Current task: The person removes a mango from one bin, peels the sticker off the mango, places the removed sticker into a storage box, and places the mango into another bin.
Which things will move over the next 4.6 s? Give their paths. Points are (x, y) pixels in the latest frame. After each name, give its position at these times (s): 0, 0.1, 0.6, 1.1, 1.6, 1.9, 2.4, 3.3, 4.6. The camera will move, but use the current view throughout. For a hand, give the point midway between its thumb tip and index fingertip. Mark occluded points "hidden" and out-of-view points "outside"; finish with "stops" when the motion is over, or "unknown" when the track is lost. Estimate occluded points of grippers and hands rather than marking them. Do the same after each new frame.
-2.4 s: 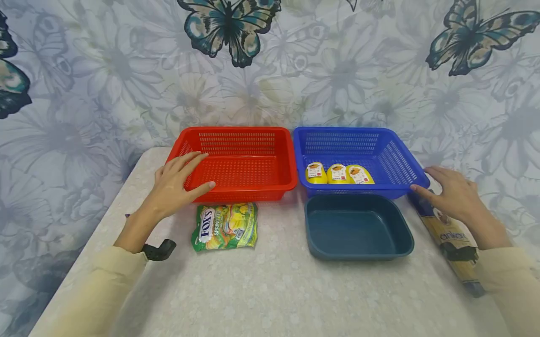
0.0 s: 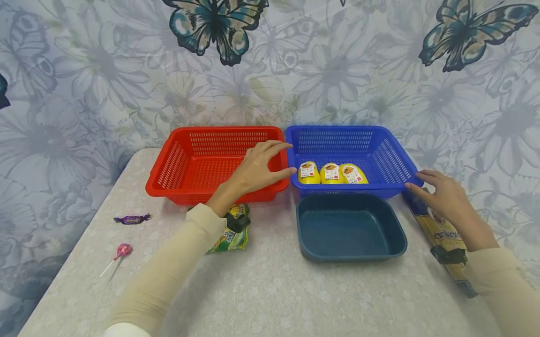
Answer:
yellow mango: (354, 176) (354, 176) (354, 176) (354, 176) (354, 176) (354, 176) (354, 176) (354, 176) (362, 165)
white printed fruit sticker: (352, 174) (352, 174) (352, 174) (352, 174) (352, 174) (352, 174) (352, 174) hidden (362, 161)
left hand: (287, 158) (289, 158) (305, 158) (318, 156) (332, 155) (341, 156) (351, 161) (351, 168) (358, 161)

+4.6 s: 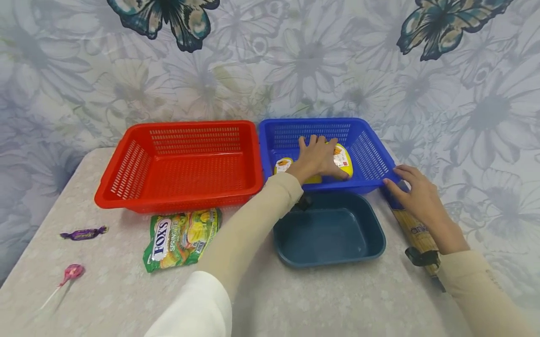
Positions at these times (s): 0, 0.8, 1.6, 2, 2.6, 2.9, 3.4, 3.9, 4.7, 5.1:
yellow mango: (340, 162) (328, 163) (313, 179) (298, 187) (276, 202) (261, 215) (244, 226) (232, 237) (222, 258) (225, 266)
white printed fruit sticker: (340, 157) (326, 158) (310, 174) (295, 182) (272, 199) (257, 210) (237, 222) (225, 233) (215, 254) (219, 263)
left hand: (336, 157) (325, 157) (312, 174) (298, 181) (277, 197) (262, 209) (245, 221) (233, 231) (220, 252) (224, 262)

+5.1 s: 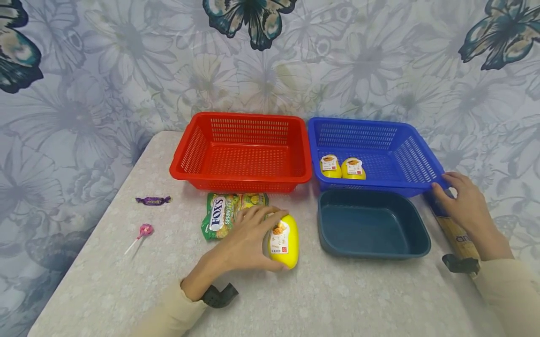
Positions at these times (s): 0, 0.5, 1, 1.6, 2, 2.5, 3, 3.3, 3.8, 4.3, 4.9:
white printed fruit sticker: (279, 238) (280, 242) (279, 241) (281, 239) (282, 239) (283, 240) (284, 240) (284, 240) (284, 239) (286, 235) (332, 210)

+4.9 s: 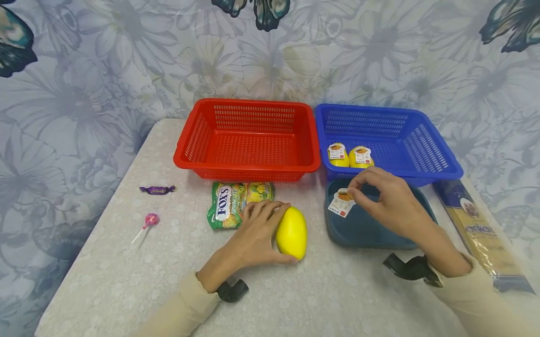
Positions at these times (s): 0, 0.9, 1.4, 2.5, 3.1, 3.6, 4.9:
yellow mango: (292, 234) (292, 234) (293, 234) (292, 235) (290, 234) (292, 230) (279, 143)
white printed fruit sticker: (342, 202) (357, 214) stops
right hand: (343, 194) (349, 207) (347, 200) (311, 172) (305, 174) stops

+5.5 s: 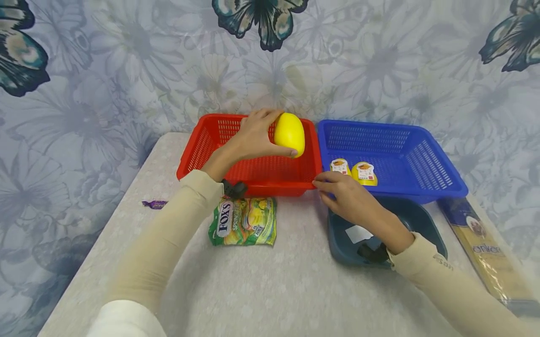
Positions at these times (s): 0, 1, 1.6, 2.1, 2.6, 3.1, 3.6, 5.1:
yellow mango: (289, 135) (292, 145) (292, 155) stops
left hand: (283, 131) (287, 141) (287, 150) (286, 148) (277, 132) (263, 133) (233, 143) (182, 173)

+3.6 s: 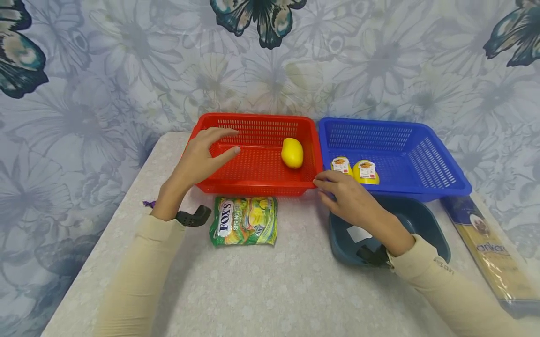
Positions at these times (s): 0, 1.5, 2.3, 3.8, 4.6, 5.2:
left hand: (232, 143) (181, 174) (182, 174) (181, 173) (185, 168) (264, 152)
right hand: (310, 190) (312, 189) (371, 182) (449, 184) (452, 188) (452, 189)

